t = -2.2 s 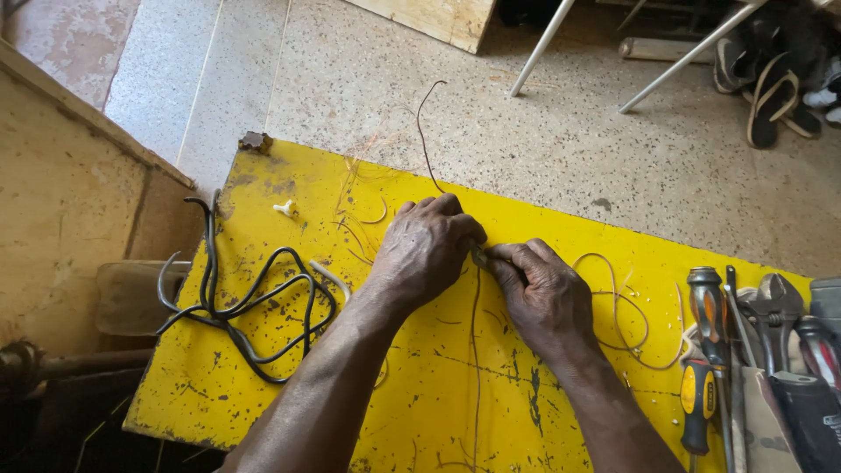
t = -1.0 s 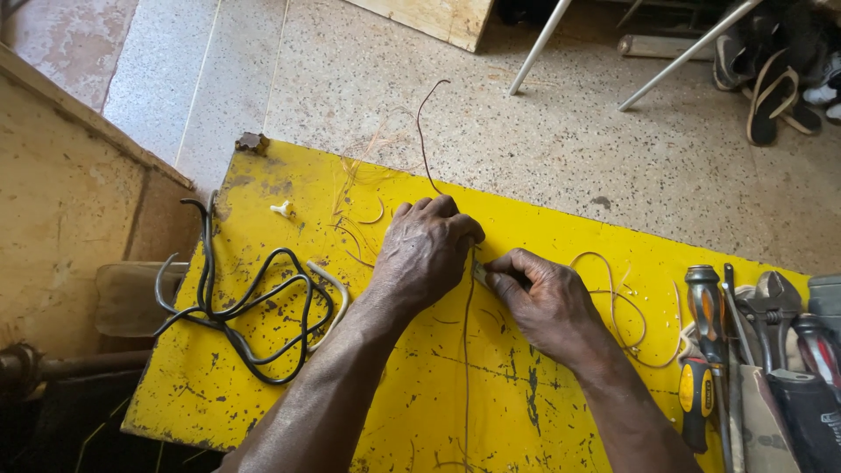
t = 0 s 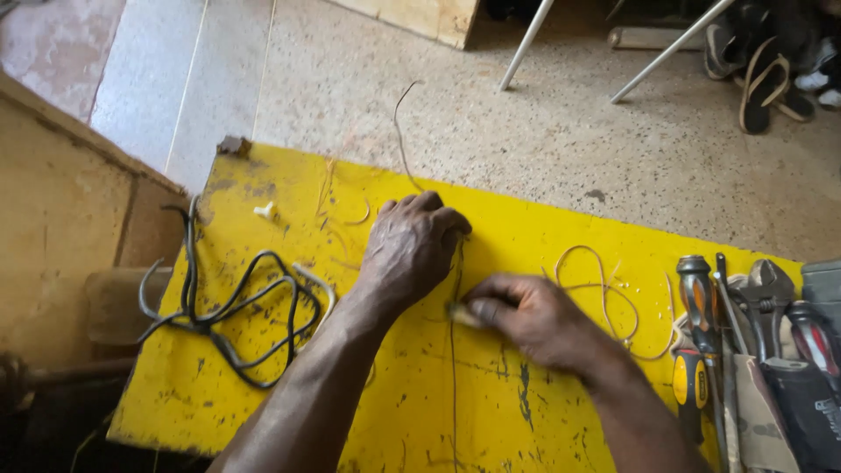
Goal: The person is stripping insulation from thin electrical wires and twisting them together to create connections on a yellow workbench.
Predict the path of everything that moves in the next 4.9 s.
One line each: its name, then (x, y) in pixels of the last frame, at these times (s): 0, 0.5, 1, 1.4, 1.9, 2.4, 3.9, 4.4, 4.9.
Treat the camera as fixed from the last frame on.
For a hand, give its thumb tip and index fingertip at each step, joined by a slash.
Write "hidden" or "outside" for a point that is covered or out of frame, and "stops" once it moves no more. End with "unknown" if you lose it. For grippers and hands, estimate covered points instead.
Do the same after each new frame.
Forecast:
small metal blade: (461, 313) (463, 260) (462, 254) (462, 260) (464, 254) (464, 258) (468, 256) (469, 265) (475, 260)
right hand: (470, 298)/(457, 303) (473, 257)/(469, 259) (473, 255)/(468, 252) (474, 261)/(470, 260) (474, 257)/(474, 254) (474, 260)/(474, 259) (478, 259)/(478, 261) (479, 267)/(476, 268) (487, 263)/(484, 264)

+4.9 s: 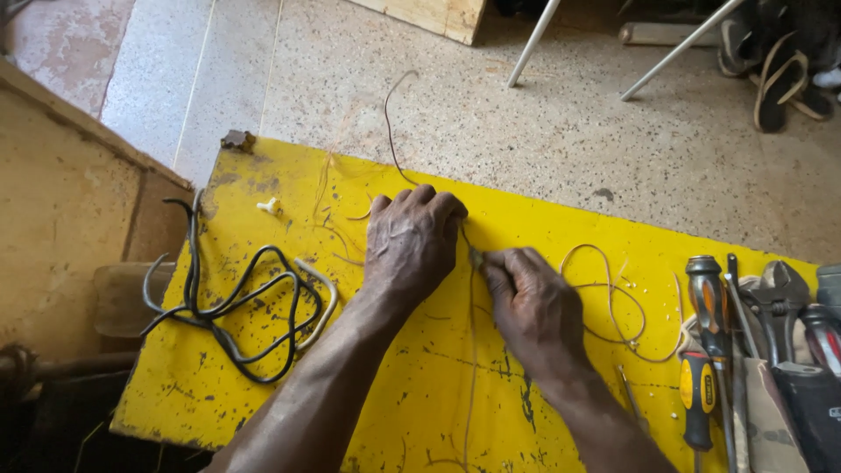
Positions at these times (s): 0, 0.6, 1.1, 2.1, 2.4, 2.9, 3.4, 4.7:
small metal blade: (476, 259) (476, 240) (476, 251) (471, 251) (467, 246) (468, 246) (467, 250) (476, 279)
left hand: (458, 214)/(458, 216) (485, 287)/(473, 226) (491, 306)/(470, 214) (497, 315)/(473, 212) (496, 320)/(473, 212) stops
right hand: (488, 262)/(485, 263) (488, 246)/(484, 244) (489, 253)/(483, 255) (484, 252)/(480, 244) (483, 249)/(476, 238) (484, 245)/(474, 236) (483, 251)/(474, 241) (490, 277)/(480, 270)

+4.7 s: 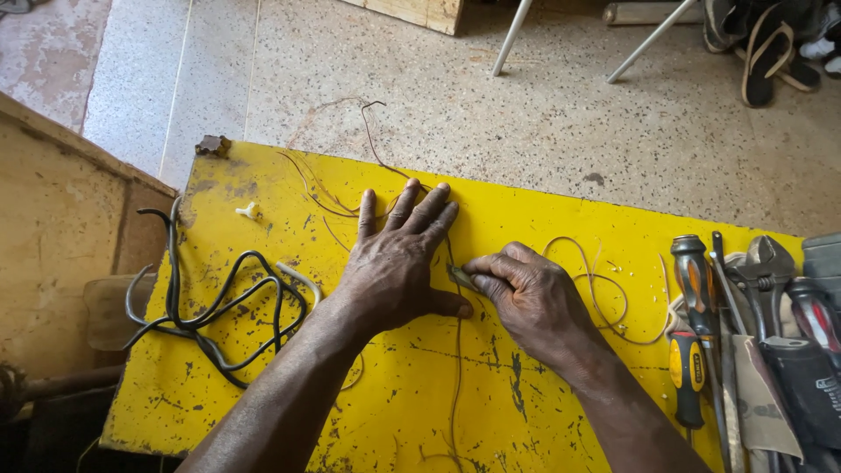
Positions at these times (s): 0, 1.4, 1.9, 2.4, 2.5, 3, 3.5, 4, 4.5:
small metal blade: (460, 276) (462, 251) (458, 270) (457, 246) (456, 251) (460, 260) (462, 265) (463, 274) (458, 263)
left hand: (477, 316)/(454, 210) (468, 315)/(453, 201) (470, 315)/(453, 198) (474, 322)/(454, 199) (475, 322)/(454, 198) (475, 319)/(454, 198) (473, 316)/(456, 199) (474, 317)/(456, 199) (479, 333)/(456, 201)
right hand: (474, 273)/(464, 266) (477, 248)/(466, 244) (471, 262)/(461, 260) (472, 247)/(464, 240) (473, 249)/(464, 241) (474, 257)/(466, 252) (477, 263)/(468, 257) (476, 272)/(468, 267) (475, 263)/(467, 257)

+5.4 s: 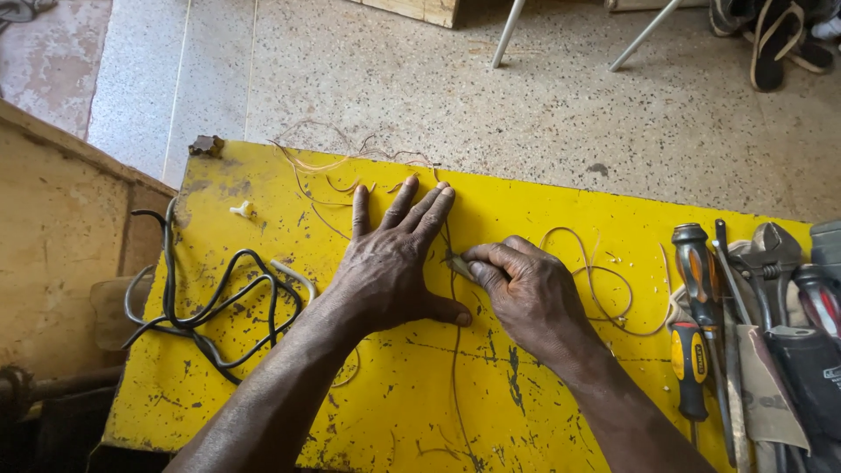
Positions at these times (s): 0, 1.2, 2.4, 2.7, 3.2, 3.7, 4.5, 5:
small metal blade: (459, 265) (457, 273) (459, 250) (457, 241) (457, 245) (464, 253) (468, 257) (475, 260)
left hand: (478, 327)/(451, 191) (483, 319)/(452, 187) (480, 322)/(456, 199) (481, 306)/(453, 181) (478, 320)/(454, 185) (480, 320)/(455, 189) (479, 328)/(457, 188) (478, 329)/(460, 191)
right hand: (473, 264)/(465, 257) (470, 268)/(461, 264) (472, 251)/(465, 247) (473, 238)/(466, 233) (474, 245)/(466, 236) (479, 250)/(470, 243) (481, 251)/(473, 247) (487, 257)/(479, 257)

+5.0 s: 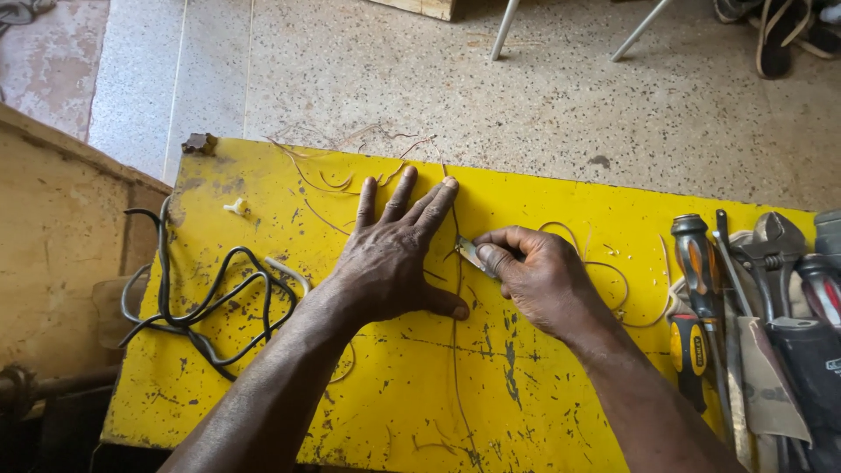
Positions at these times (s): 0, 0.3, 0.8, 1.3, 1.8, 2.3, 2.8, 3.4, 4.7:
small metal blade: (469, 254) (466, 272) (458, 248) (452, 248) (453, 257) (454, 253) (461, 272) (465, 243) (468, 271)
left hand: (473, 323)/(453, 183) (474, 325)/(453, 184) (472, 322)/(452, 184) (473, 322)/(454, 185) (473, 322)/(454, 185) (471, 323)/(453, 185) (473, 322)/(454, 185) (470, 286)/(462, 195) (476, 333)/(454, 189)
right hand: (482, 250)/(473, 250) (484, 264)/(476, 267) (471, 243)/(467, 237) (468, 248)/(462, 239) (470, 256)/(464, 248) (470, 251)/(463, 243) (472, 268)/(468, 260) (477, 241)/(471, 237) (483, 266)/(472, 261)

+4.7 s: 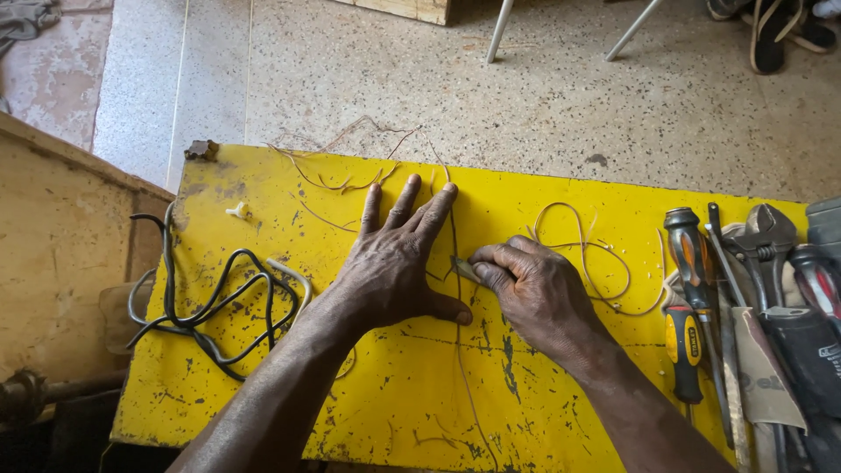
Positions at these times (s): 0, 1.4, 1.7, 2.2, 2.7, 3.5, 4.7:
small metal blade: (464, 269) (460, 243) (461, 239) (460, 235) (461, 242) (457, 245) (459, 256)
left hand: (473, 330)/(449, 190) (476, 294)/(452, 189) (477, 336)/(449, 192) stops
right hand: (478, 264)/(468, 260) (475, 232)/(467, 230) (474, 235)/(467, 232) (475, 235)/(470, 229) (475, 237)/(468, 231) (471, 237)/(463, 236) (472, 248)/(468, 245)

